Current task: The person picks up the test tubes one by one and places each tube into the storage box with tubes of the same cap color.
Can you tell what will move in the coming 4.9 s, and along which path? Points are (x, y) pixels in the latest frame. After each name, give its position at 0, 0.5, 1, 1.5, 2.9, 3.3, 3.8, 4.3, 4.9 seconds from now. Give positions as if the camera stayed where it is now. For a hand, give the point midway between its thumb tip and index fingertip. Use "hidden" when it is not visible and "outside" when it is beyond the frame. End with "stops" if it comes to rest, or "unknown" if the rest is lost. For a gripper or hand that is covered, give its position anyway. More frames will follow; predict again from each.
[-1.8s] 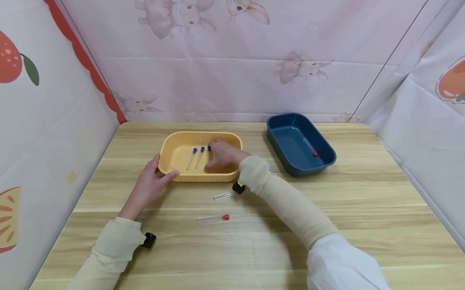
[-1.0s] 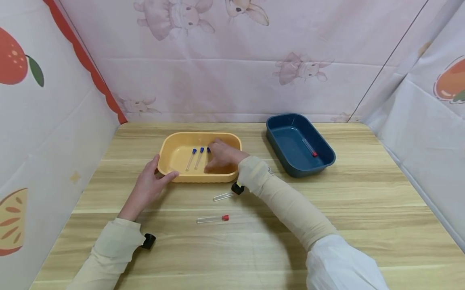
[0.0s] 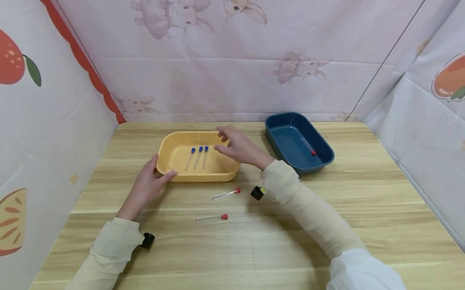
right hand: (212, 138) (227, 135) (263, 136) (290, 144) (326, 155) (324, 156) (317, 155) (317, 155) (325, 152)

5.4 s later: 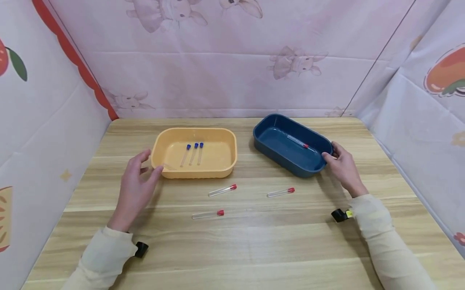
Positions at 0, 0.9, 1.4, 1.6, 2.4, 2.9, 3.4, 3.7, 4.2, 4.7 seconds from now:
left hand: (154, 158) (180, 184) (198, 209) (201, 211) (206, 213) (209, 214) (215, 212) (215, 210) (216, 210) (219, 215)
right hand: (324, 146) (325, 144) (323, 142) (321, 141) (319, 138) (320, 138) (323, 152) stops

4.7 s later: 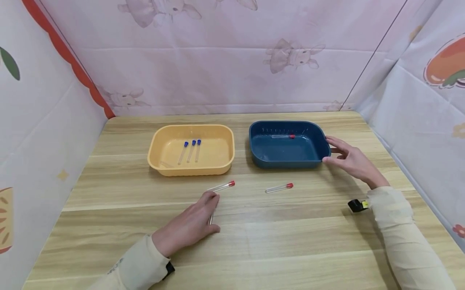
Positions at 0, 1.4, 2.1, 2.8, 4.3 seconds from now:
red-capped test tube: (211, 217) (210, 217) (212, 219) (249, 184) (291, 140)
left hand: (217, 211) (210, 217) (212, 221) (250, 185) (290, 142)

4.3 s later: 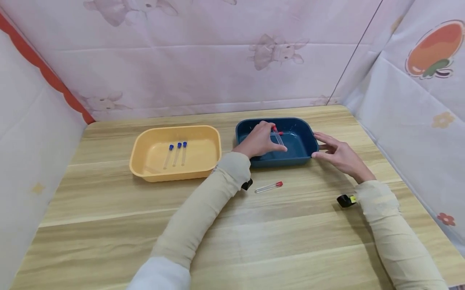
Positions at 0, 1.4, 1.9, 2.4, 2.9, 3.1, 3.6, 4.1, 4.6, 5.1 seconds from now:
red-capped test tube: (278, 138) (280, 149) stops
red-capped test tube: (208, 201) (208, 201) (208, 201) (208, 201) (208, 201) (208, 201) (208, 201) (207, 206) (214, 211) (218, 216)
left hand: (277, 140) (277, 130) (265, 138) (233, 166) (216, 186) (211, 188) (204, 192) (202, 196) (208, 203) (215, 210)

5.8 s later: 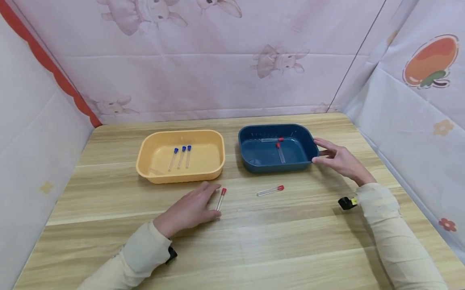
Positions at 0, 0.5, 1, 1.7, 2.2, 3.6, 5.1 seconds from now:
red-capped test tube: (220, 201) (219, 203) (220, 203) (221, 204) (230, 201) (266, 155) (272, 144)
left hand: (218, 200) (220, 202) (221, 203) (223, 207) (230, 203) (265, 159) (271, 147)

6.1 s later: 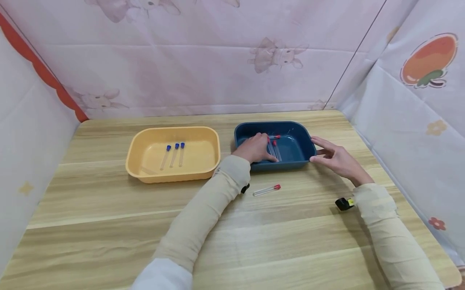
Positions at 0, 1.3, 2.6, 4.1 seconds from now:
left hand: (269, 151) (269, 152) (270, 158) (261, 189)

